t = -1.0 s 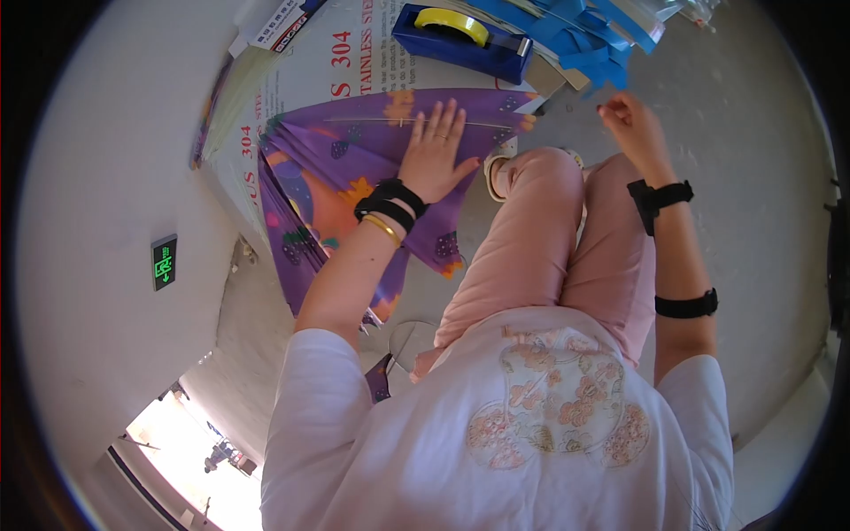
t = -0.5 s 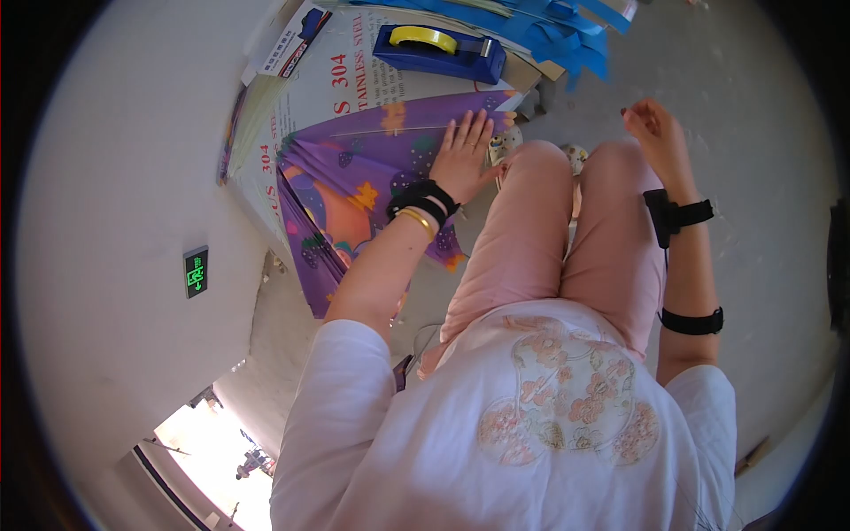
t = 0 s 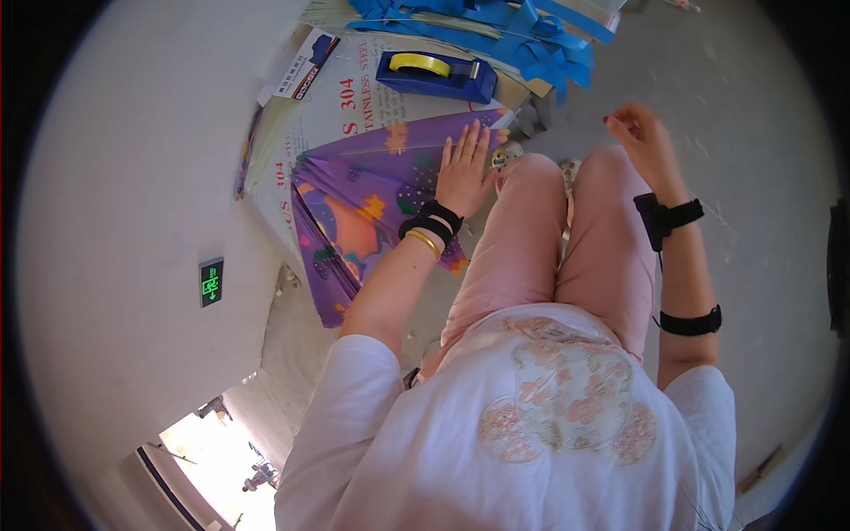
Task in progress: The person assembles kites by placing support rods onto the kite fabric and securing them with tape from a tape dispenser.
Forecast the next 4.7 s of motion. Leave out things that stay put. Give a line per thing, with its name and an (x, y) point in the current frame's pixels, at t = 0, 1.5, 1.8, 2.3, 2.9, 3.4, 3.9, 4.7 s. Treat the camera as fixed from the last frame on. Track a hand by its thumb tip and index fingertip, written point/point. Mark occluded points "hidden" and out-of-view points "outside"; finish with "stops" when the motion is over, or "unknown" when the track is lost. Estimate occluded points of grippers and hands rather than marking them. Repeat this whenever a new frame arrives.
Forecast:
piece of clear tape: hidden (489, 66) (489, 74) (492, 75) (496, 74) (536, 93) (389, 142) (334, 157)
left hand: (499, 169)/(495, 135) (468, 133)/(440, 84) (471, 115)/(455, 68) (483, 117)/(469, 71) (486, 127)/(469, 76) (384, 195)/(387, 185) (354, 173)/(349, 161) (334, 181)/(326, 169)
right hand: (610, 120)/(613, 123) (498, 66)/(511, 65) (501, 71)/(510, 72) (506, 68)/(510, 88) (498, 82)/(510, 86) (544, 91)/(549, 92) (396, 141)/(407, 141) (340, 153)/(341, 157)

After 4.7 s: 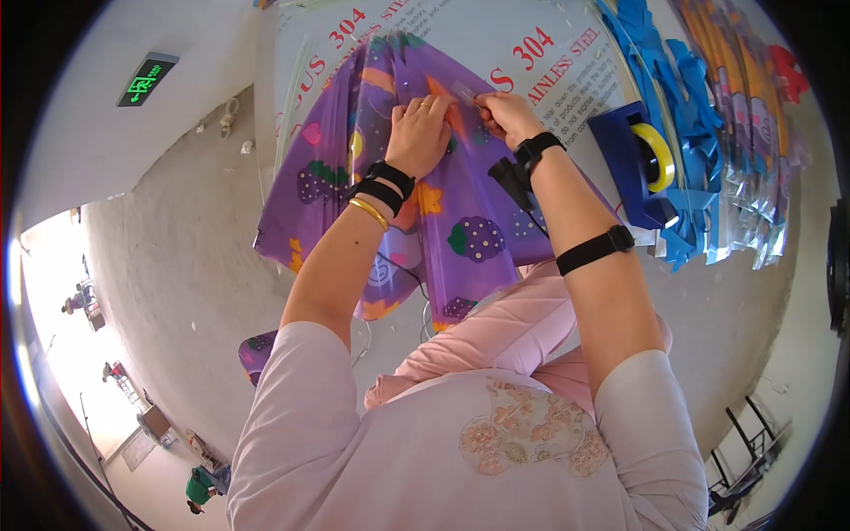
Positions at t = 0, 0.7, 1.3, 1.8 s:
left hand: (445, 124)/(453, 102) (440, 117)/(458, 85) (440, 117)/(458, 88) (443, 120)/(470, 90)
right hand: (477, 99)/(473, 102) (473, 99)/(472, 105) (479, 100)/(474, 109) (536, 121)/(529, 127)

